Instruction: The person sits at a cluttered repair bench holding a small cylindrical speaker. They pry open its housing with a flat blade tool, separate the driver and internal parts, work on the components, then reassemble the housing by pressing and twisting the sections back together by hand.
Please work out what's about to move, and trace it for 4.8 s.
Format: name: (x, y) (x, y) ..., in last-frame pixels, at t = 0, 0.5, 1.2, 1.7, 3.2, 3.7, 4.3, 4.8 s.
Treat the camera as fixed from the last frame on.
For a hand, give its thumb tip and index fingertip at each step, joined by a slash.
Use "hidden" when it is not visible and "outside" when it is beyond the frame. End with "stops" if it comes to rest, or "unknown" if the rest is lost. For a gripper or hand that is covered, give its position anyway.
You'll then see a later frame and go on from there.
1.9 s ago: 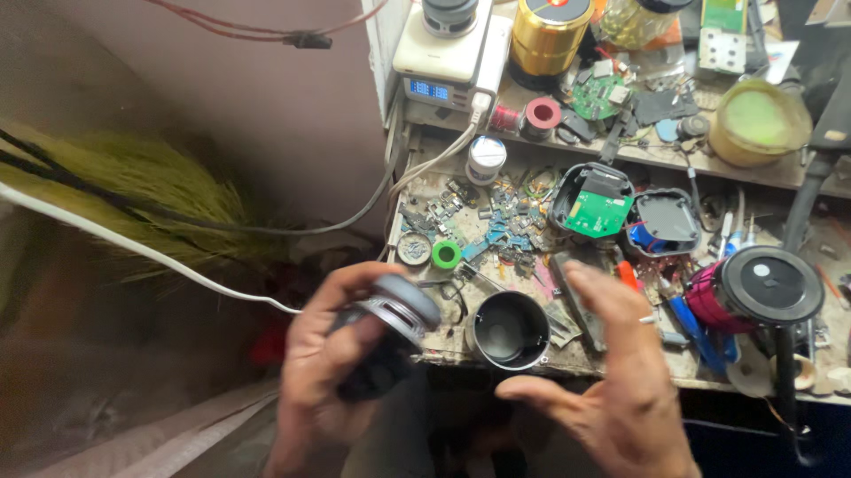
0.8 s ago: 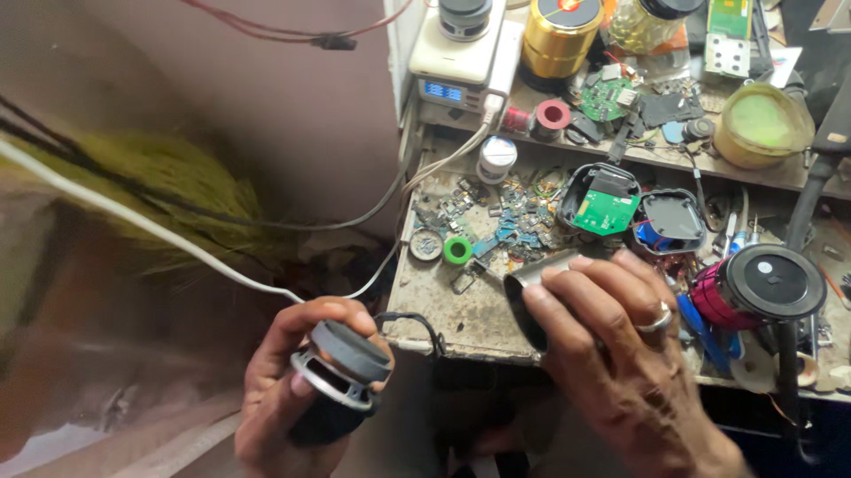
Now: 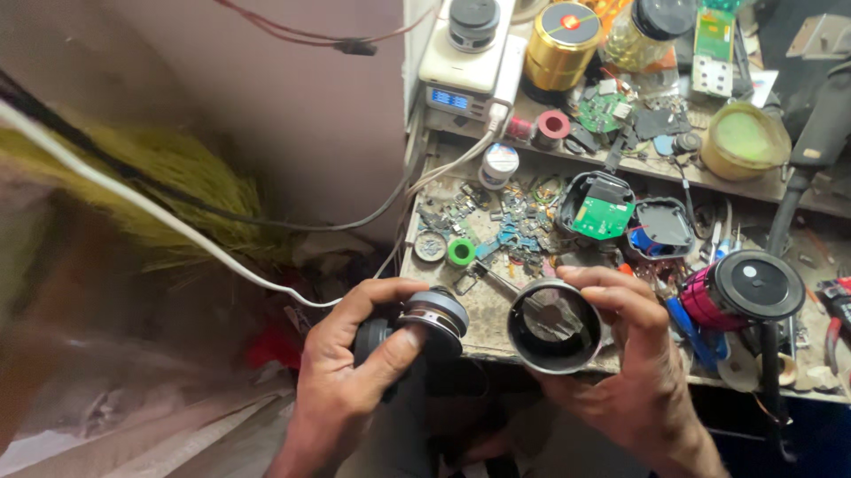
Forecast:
metal cylindrical speaker housing: (555, 327) (565, 355) (560, 379) (564, 389) (483, 439) stops
round speaker driver: (432, 323) (462, 309) (461, 294) stops
black round speaker base: (375, 348) (432, 312) (415, 319) stops
metal tweezers: (499, 279) (499, 279) (499, 279) (499, 279) (662, 343) (540, 470) (537, 471) (578, 474)
left hand: (419, 337)/(422, 295) (470, 307)/(464, 279) (471, 308)/(449, 245) (467, 351)/(417, 274) (505, 472)/(467, 382) (510, 465)/(478, 388) (505, 466)/(473, 387) (505, 471)/(471, 385)
right hand: (528, 361)/(594, 292) (518, 385)/(618, 332) (505, 398)/(617, 370) (506, 404)/(624, 380) (625, 364)/(627, 330) outside/(513, 454) (492, 463)/(506, 453) (542, 470)/(556, 450)

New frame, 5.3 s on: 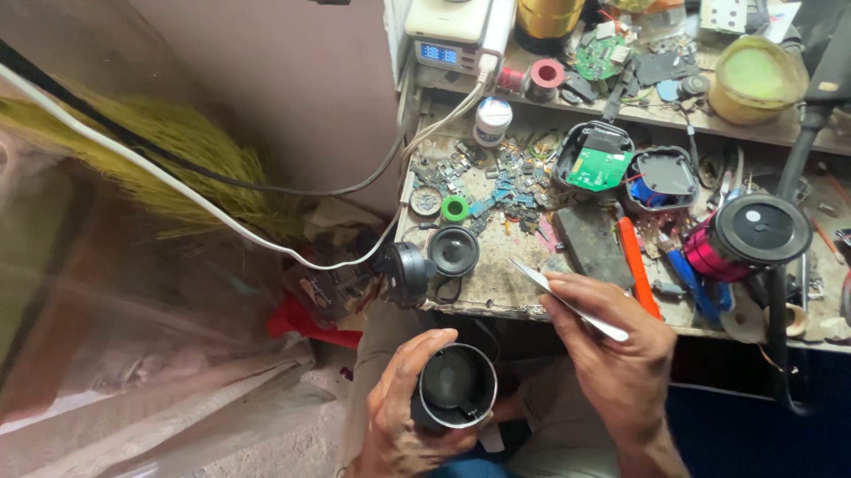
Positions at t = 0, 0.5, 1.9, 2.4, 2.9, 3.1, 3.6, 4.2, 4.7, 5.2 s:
metal cylindrical speaker housing: (455, 386) (450, 383) (436, 390) (440, 387) (523, 345) (549, 287) (522, 265) (515, 270) (500, 268) (497, 256)
black round speaker base: (406, 274) (406, 274) (406, 274) (406, 274) (406, 274) (406, 274) (383, 249) (378, 237) (376, 241) (369, 237)
metal tweezers: (569, 299) (611, 295) (542, 246) (488, 245) (520, 234) stops
left hand: (483, 417)/(437, 334) (481, 429)/(439, 331) (479, 444)/(440, 339) (486, 429)/(430, 334) (520, 403)/(476, 294) (451, 324)/(384, 227) (403, 263)/(378, 199) (390, 240)/(385, 188) (386, 249)/(377, 192) (379, 243)/(372, 185)
right hand: (550, 304)/(555, 284) (608, 294)/(613, 284) (549, 239)/(574, 198) (512, 291)/(520, 258) (509, 396)/(519, 289) (526, 323)/(563, 249) (504, 299)/(549, 232) (488, 315)/(547, 221) (491, 309)/(494, 209) (489, 302)/(510, 195)

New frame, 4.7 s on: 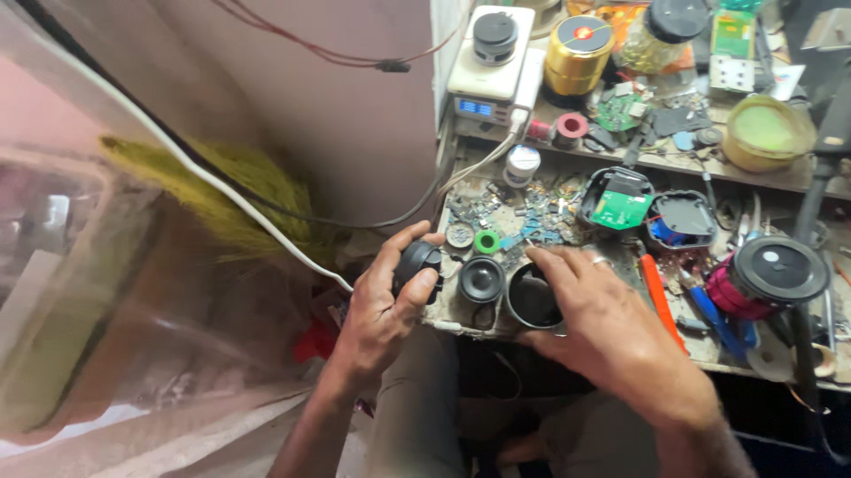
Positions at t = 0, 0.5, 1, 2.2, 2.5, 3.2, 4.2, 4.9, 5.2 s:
round speaker driver: (481, 280) (481, 280) (474, 286) (461, 337) (461, 343) (551, 264) (545, 280) (544, 285) (544, 287)
black round speaker base: (418, 270) (412, 265) (410, 268) (398, 343) (398, 345) (437, 264) (484, 256) (491, 276) (494, 277)
left hand: (430, 275)/(421, 226) (425, 270)/(418, 220) (422, 275)/(413, 223) (414, 361)/(402, 296) (413, 363)/(404, 300) (455, 272)/(448, 206) (511, 257)/(503, 217) (507, 320)/(503, 234) (504, 321)/(505, 239)
right hand: (522, 335)/(526, 243) (520, 329)/(540, 232) (472, 315)/(489, 259) (470, 362)/(464, 330) (459, 371)/(467, 323) (557, 315)/(533, 236) (554, 317)/(528, 246) (550, 319)/(526, 251) (558, 316)/(525, 252)

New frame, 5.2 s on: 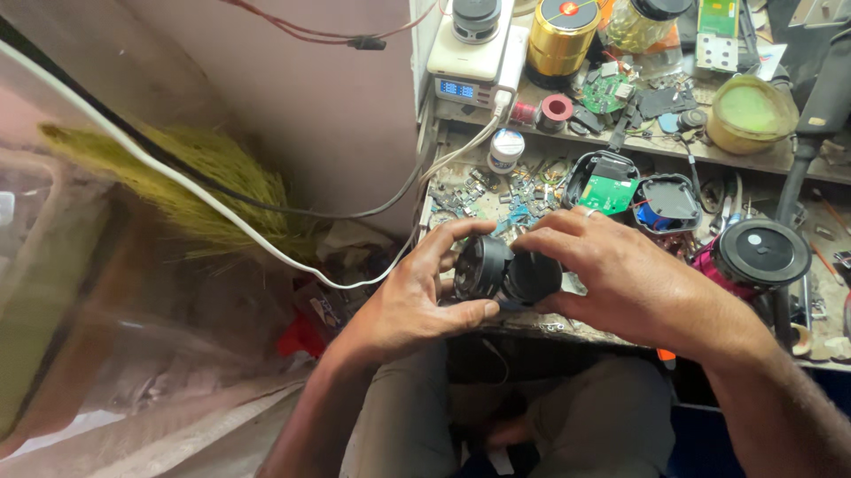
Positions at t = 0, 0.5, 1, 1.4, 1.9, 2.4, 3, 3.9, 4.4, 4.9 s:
right hand: (547, 306)/(512, 241) (553, 305)/(520, 241) (554, 306)/(517, 246) (554, 304)/(522, 247) (552, 305)/(522, 248) (554, 308)/(520, 251) (555, 302)/(524, 247) (565, 304)/(523, 251) (555, 309)/(520, 257) (556, 311)/(518, 258)

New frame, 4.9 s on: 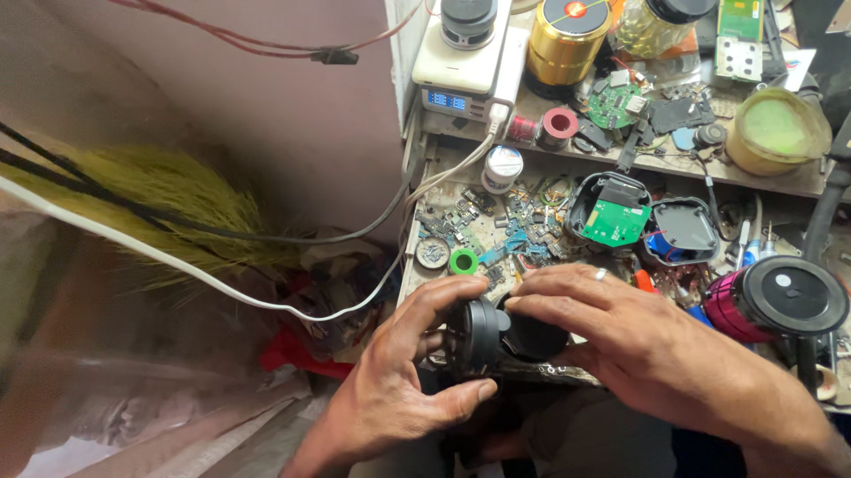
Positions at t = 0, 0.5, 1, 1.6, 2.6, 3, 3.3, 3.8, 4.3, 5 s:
round speaker driver: (536, 332) (545, 296) (554, 319) (537, 323) (533, 332) (536, 325) (537, 328) (527, 333) (534, 336) (537, 337)
black round speaker base: (475, 336) (475, 301) (491, 270) (489, 288) (495, 300) (489, 297) (491, 302) (485, 305) (483, 327) (480, 322)
left hand: (485, 395)/(477, 283) (496, 369)/(472, 248) (501, 313)/(488, 214) (508, 318)/(485, 218) (514, 333)/(484, 226) (508, 331)/(481, 229) (508, 342)/(479, 234) (505, 339)/(478, 244) (526, 369)/(502, 270) (522, 367)/(499, 269)
right hand: (559, 365)/(516, 305) (559, 343)/(528, 257) (556, 357)/(543, 281) (541, 359)/(536, 285) (523, 394)/(531, 326) (516, 395)/(506, 336) (514, 380)/(495, 334) (522, 391)/(550, 308) (526, 377)/(548, 304) (553, 360)/(554, 313)

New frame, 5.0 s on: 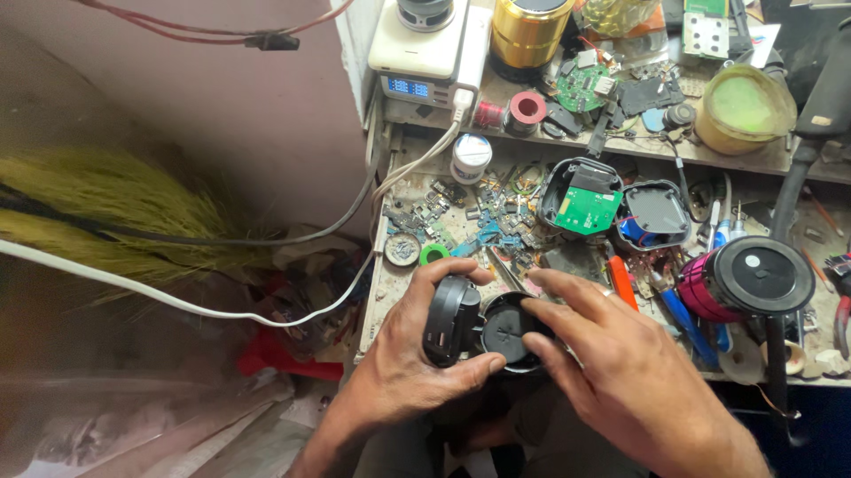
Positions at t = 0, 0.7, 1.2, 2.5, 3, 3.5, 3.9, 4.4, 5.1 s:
black round speaker base: (452, 320) (454, 319) (455, 318) (455, 318) (456, 318) (461, 322) (453, 331) (465, 335) (472, 350)
metal tweezers: (504, 271) (504, 271) (504, 271) (504, 271) (504, 271) (504, 271) (520, 274) (632, 285) (674, 325)
left hand: (496, 365)/(469, 264) (496, 363)/(474, 268) (500, 360)/(472, 265) (496, 359)/(476, 269) (497, 354)/(474, 267) (504, 368)/(481, 265) (505, 369)/(475, 259) (515, 369)/(479, 257) (520, 375)/(474, 279)
right hand: (529, 354)/(529, 306) (519, 357)/(526, 306) (516, 354)/(522, 299) (511, 357)/(528, 298) (601, 323)/(618, 292) (572, 352)/(580, 331) (557, 337)/(567, 319) (691, 333)/(690, 330) (629, 346)/(634, 318)

